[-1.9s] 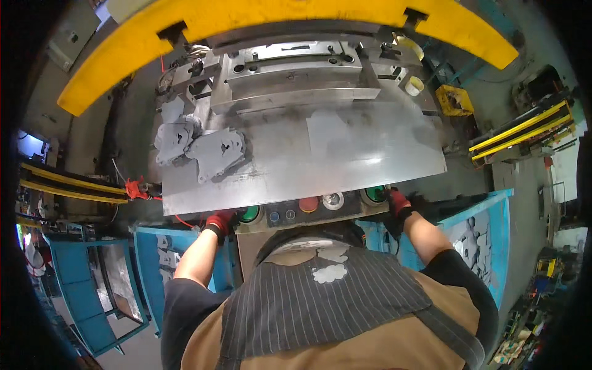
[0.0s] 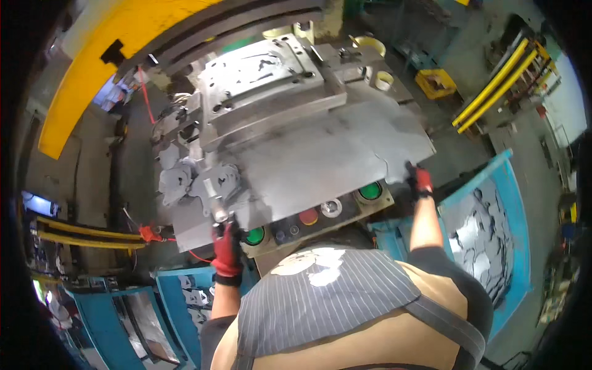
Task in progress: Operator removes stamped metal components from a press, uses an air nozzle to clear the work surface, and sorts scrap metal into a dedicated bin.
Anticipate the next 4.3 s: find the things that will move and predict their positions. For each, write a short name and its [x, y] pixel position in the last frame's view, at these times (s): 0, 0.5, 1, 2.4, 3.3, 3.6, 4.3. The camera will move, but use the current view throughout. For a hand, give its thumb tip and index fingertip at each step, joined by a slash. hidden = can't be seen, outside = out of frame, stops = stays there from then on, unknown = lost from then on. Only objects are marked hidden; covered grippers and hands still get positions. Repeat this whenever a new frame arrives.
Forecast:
metal pickup tool with black handle: [216, 203] [260, 85] [233, 115] [232, 221] [209, 241] [211, 275] hidden
flat gray metal plate: [396, 157] [428, 171] [412, 152] [278, 63] [262, 65] stops
flat gray metal plate: [253, 69] [253, 69] [230, 83] [216, 176] [220, 181] stops
left hand: [227, 225]/[227, 219] [258, 85]/[263, 88] [235, 134]/[242, 131] [248, 235]/[249, 224] [231, 250]/[233, 245] [217, 270]/[220, 268] [251, 242]/[243, 234]
right hand: [408, 161]/[409, 166] [446, 187]/[441, 187] [432, 173]/[424, 168] [284, 50]/[290, 41] [272, 65]/[280, 57] [351, 81]/[349, 66] [377, 194]/[375, 177]

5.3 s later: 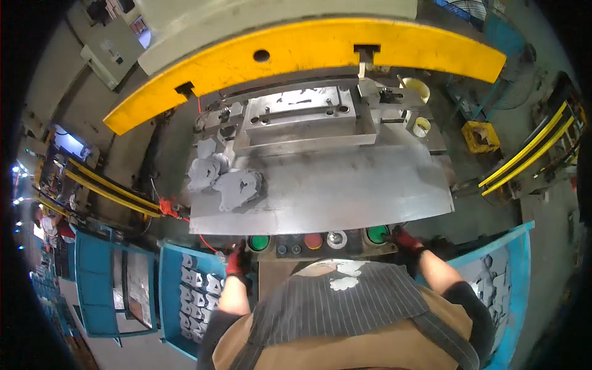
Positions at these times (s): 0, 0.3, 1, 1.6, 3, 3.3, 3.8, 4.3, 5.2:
metal pickup tool with black handle: hidden [184, 260] [287, 109] [234, 197] [298, 192] stops
flat gray metal plate: [301, 96] [301, 96] [291, 91] [235, 167] [233, 188] [233, 188] hidden hidden hidden
stack of stamped metal plates: [239, 189] [239, 189] [239, 189] [239, 189] [239, 189] [239, 189] [240, 187] [237, 187] [267, 199]
left hand: [242, 243]/[245, 245] [200, 258]/[200, 250] [284, 111]/[288, 113] [240, 210]/[244, 210] [292, 193]/[282, 180] [214, 209]/[204, 205] [236, 187]/[227, 186] [248, 198]/[225, 191] [279, 211]/[253, 198]
right hand: [387, 237]/[390, 228] [383, 210]/[389, 193] unknown

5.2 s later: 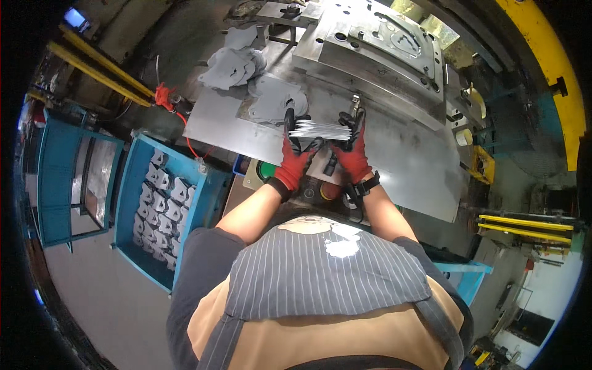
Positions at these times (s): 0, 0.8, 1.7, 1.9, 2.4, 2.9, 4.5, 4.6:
stack of stamped metal plates: [320, 130] [316, 128] [226, 223] [197, 227] [163, 222] [170, 178] [173, 165] [173, 165]
left hand: [319, 147]/[292, 118] [315, 144]/[289, 114] [225, 208]/[227, 199] [199, 213]/[204, 206] [166, 214]/[162, 213] [182, 230]/[175, 234] [193, 231]/[184, 225] [193, 231]/[185, 225]
right hand: [332, 143]/[351, 116] [327, 142]/[332, 115] [252, 221]/[249, 212] [214, 228]/[212, 226] [170, 222]/[170, 225] [174, 178]/[176, 180] [162, 174]/[163, 178] [162, 178]/[162, 181]

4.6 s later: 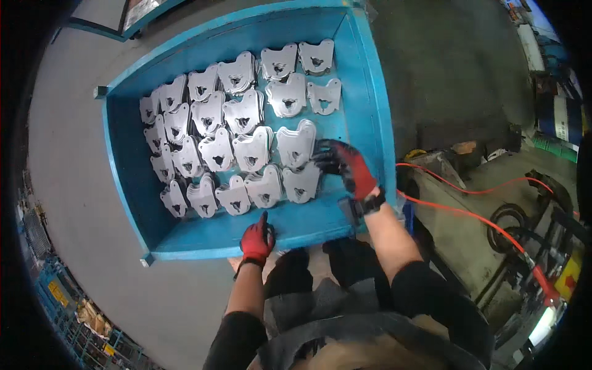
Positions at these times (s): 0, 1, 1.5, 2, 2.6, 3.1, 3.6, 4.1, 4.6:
stack of stamped metal plates: [501, 330] [501, 330] [502, 331] [497, 316] [496, 318] [497, 329] [492, 335] [503, 338] [496, 345]
left hand: [270, 237]/[263, 213] [371, 320]/[374, 294] [491, 340]/[509, 324] [480, 326]/[506, 311] [483, 324]/[507, 312] [482, 331]/[507, 319] [492, 341]/[506, 305] [496, 331]/[519, 317] [504, 336]/[518, 318]
right hand: [336, 148]/[325, 145] [463, 362]/[471, 352] [495, 332]/[507, 321] [495, 317]/[506, 303] [500, 313]/[502, 303] [494, 335]/[501, 324] [487, 337]/[489, 333] [486, 346]/[499, 339] [484, 348]/[496, 339]

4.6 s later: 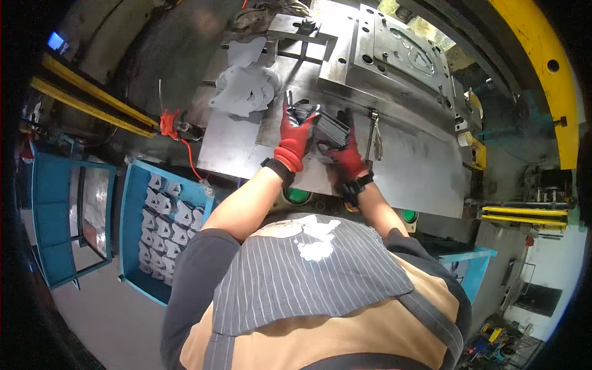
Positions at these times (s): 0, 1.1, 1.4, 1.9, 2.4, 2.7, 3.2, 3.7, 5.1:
stack of stamped metal plates: [324, 126] [331, 155] [247, 203] [180, 238] [176, 197] [169, 188] stops
stack of stamped metal plates: [245, 90] [245, 90] [245, 90] [245, 90] hidden hidden hidden hidden [259, 90]
left hand: [315, 113]/[289, 95] [325, 133]/[299, 101] [239, 184]/[232, 173] [169, 228]/[171, 227] [196, 250]/[192, 253] [201, 256]/[191, 253] [198, 256]/[191, 251] [202, 257]/[194, 252] [242, 71]/[226, 77]
right hand: [322, 146]/[337, 120] [346, 165]/[347, 152] [271, 206]/[268, 199] [194, 243]/[189, 239] [179, 195]/[179, 196] [171, 187]/[172, 188] [177, 185]/[179, 186] [164, 196]/[165, 199] [269, 97]/[297, 78]

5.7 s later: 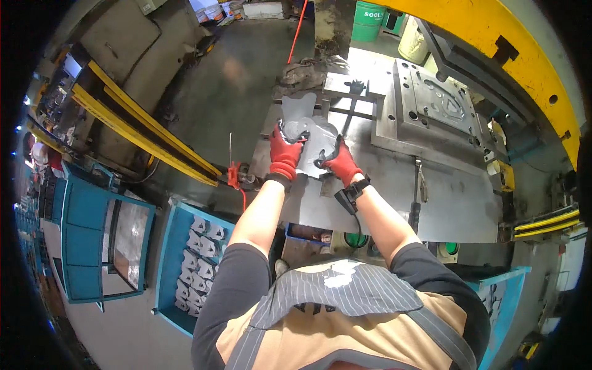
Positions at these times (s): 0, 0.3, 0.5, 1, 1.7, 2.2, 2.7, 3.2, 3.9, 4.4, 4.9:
stack of stamped metal plates: [310, 144] [325, 143] [335, 158] [365, 176] [357, 157] [368, 169] [369, 166] [317, 211] [238, 291] [222, 246] [229, 238]
left hand: [303, 140]/[278, 121] [325, 151]/[300, 119] [332, 169]/[308, 136] [347, 173]/[336, 152] [357, 164]/[351, 143] [351, 155]/[346, 140] [351, 152]/[350, 145] [295, 181]/[316, 176] [237, 274]/[241, 274] [242, 296]/[239, 297] [245, 298]/[239, 294]
right hand: [320, 164]/[337, 136] [329, 164]/[347, 143] [337, 174]/[356, 152] [360, 192]/[387, 162] [371, 178]/[367, 148] [363, 189]/[384, 161] [365, 186]/[380, 161] [346, 220]/[348, 201] [256, 288]/[257, 289] [232, 244]/[232, 244] [236, 236]/[236, 236]

